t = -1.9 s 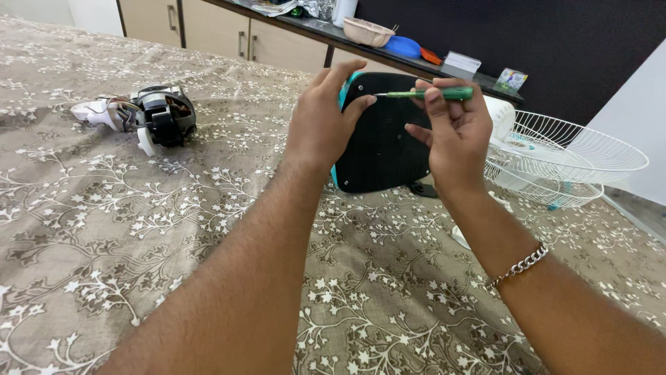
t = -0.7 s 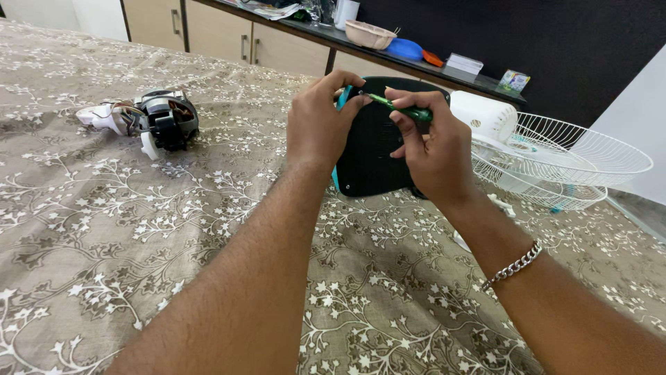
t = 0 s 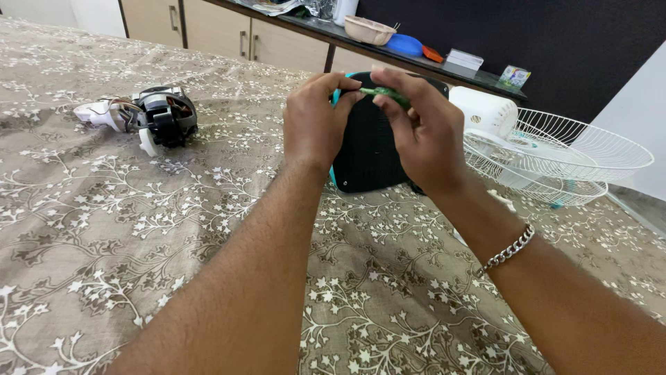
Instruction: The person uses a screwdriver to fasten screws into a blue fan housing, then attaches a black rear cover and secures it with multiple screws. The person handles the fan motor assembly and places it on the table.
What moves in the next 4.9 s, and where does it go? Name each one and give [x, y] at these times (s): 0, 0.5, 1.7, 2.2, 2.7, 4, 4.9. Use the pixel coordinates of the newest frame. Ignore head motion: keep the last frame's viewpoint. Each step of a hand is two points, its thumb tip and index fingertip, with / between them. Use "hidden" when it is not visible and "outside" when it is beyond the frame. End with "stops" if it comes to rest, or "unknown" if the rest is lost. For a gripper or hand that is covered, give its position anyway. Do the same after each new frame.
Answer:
left hand: [359, 93]/[354, 84] [359, 94]/[347, 87] [359, 93]/[341, 80] [360, 97]/[349, 80] [357, 98]/[345, 83] [354, 97]/[347, 81] [358, 100]/[349, 78]
right hand: [381, 99]/[380, 70] [381, 98]/[393, 51] [389, 98]/[392, 79] [384, 91]/[383, 76] [386, 93]/[385, 76] [375, 95]/[393, 88] [389, 103]/[400, 99]

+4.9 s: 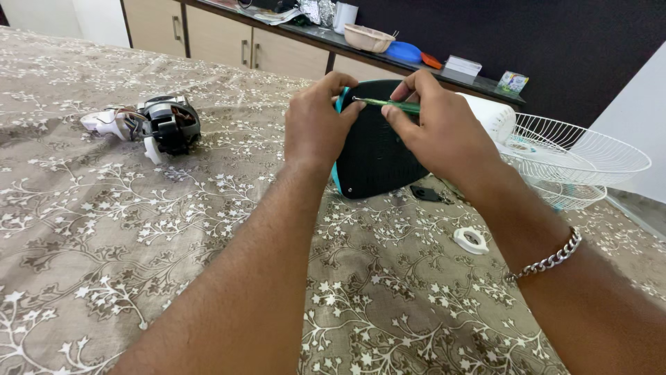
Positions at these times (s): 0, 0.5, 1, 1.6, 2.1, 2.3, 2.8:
black and teal fan base: [382, 140] [384, 141] [386, 140] [386, 140] [390, 140] [387, 136] [267, 44]
green screwdriver: [395, 105] [398, 101] [402, 99] [383, 105] [448, 124] [460, 143] [429, 162]
left hand: [361, 107]/[351, 86] [365, 106]/[353, 81] [364, 104]/[353, 83] [361, 106]/[350, 85] [366, 162]/[336, 131] [366, 148]/[330, 114] [245, 78]/[205, 39]
right hand: [391, 111]/[402, 106] [387, 100]/[407, 100] [391, 107]/[409, 102] [388, 99]/[396, 128] [442, 115]/[432, 134] [456, 138]/[448, 146] [423, 166]/[419, 171]

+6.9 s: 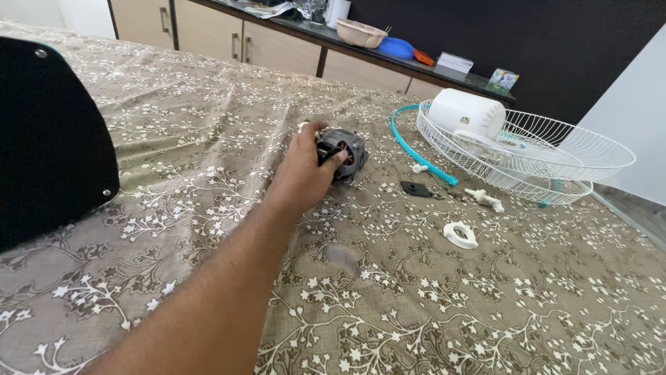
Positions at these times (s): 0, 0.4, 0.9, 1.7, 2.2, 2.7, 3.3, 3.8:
green screwdriver: hidden [437, 97] [391, 151] [406, 181] [383, 193] stops
fan motor assembly: [339, 153] [357, 159] [346, 166] [343, 160] [341, 161] [328, 153] stops
small black plate: [416, 189] [416, 189] hidden hidden [411, 192] [419, 191] [407, 195] [405, 197]
left hand: [340, 154]/[321, 122] [361, 160]/[341, 131] [350, 195]/[326, 141] [336, 186]/[323, 142] [333, 183]/[318, 140] [321, 177]/[301, 134] [318, 157]/[304, 143] [316, 143]/[308, 143]
right hand: outside [456, 95]/[438, 93] [395, 161]/[388, 160] [395, 192]/[397, 175] [408, 181]/[411, 175] [407, 201]/[421, 187] [403, 188]/[411, 184] [404, 189]/[411, 185]

